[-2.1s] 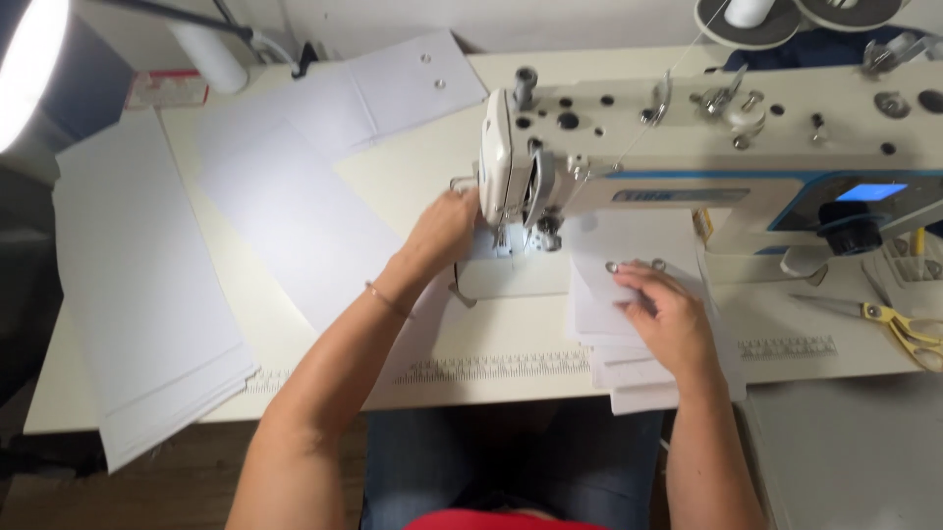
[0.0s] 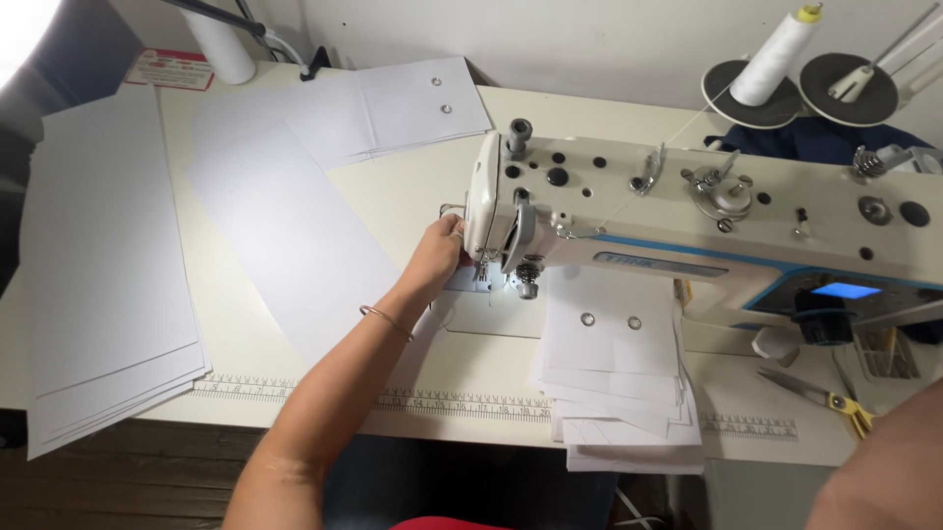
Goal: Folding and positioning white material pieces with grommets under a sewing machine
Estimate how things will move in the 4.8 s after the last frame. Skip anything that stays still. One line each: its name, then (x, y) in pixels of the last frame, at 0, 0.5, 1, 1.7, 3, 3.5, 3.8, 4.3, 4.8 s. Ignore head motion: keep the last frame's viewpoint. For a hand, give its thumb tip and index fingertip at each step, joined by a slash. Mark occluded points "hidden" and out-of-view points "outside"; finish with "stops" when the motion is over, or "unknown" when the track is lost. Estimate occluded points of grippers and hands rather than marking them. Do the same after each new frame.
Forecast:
white fabric square with two grommets: (610, 318) (610, 318) (610, 318) (610, 318) (602, 340) (474, 363) (356, 350) (355, 324) (364, 325)
left hand: (463, 223)/(476, 235) (433, 182)/(447, 192) (443, 170)/(455, 180) (429, 126)/(437, 142) (233, 278)/(242, 260) (288, 298)/(322, 306) (299, 317)/(290, 276) (278, 290)/(278, 277) (283, 293)/(283, 282)

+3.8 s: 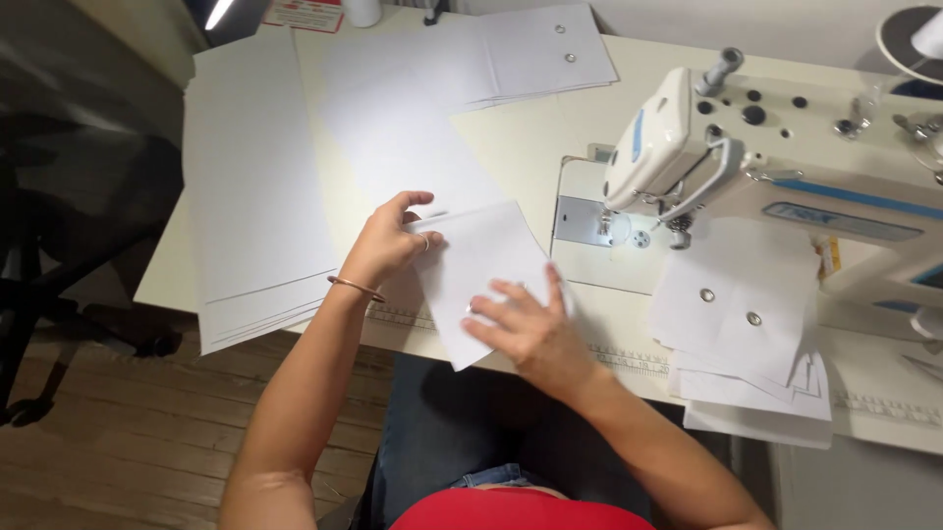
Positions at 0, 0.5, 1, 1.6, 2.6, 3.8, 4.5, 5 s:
white fabric square with two grommets: (486, 277) (483, 254) (492, 255) stops
left hand: (440, 239)/(429, 201) (417, 214)/(416, 202) (423, 217)/(422, 207) (423, 216)/(424, 209) (424, 214)/(424, 206) (425, 217)/(426, 211) (424, 211)/(416, 209) (420, 212)/(412, 210)
right hand: (484, 336)/(472, 321) (518, 361)/(514, 327) (521, 357)/(522, 317) (520, 356)/(524, 314) unknown

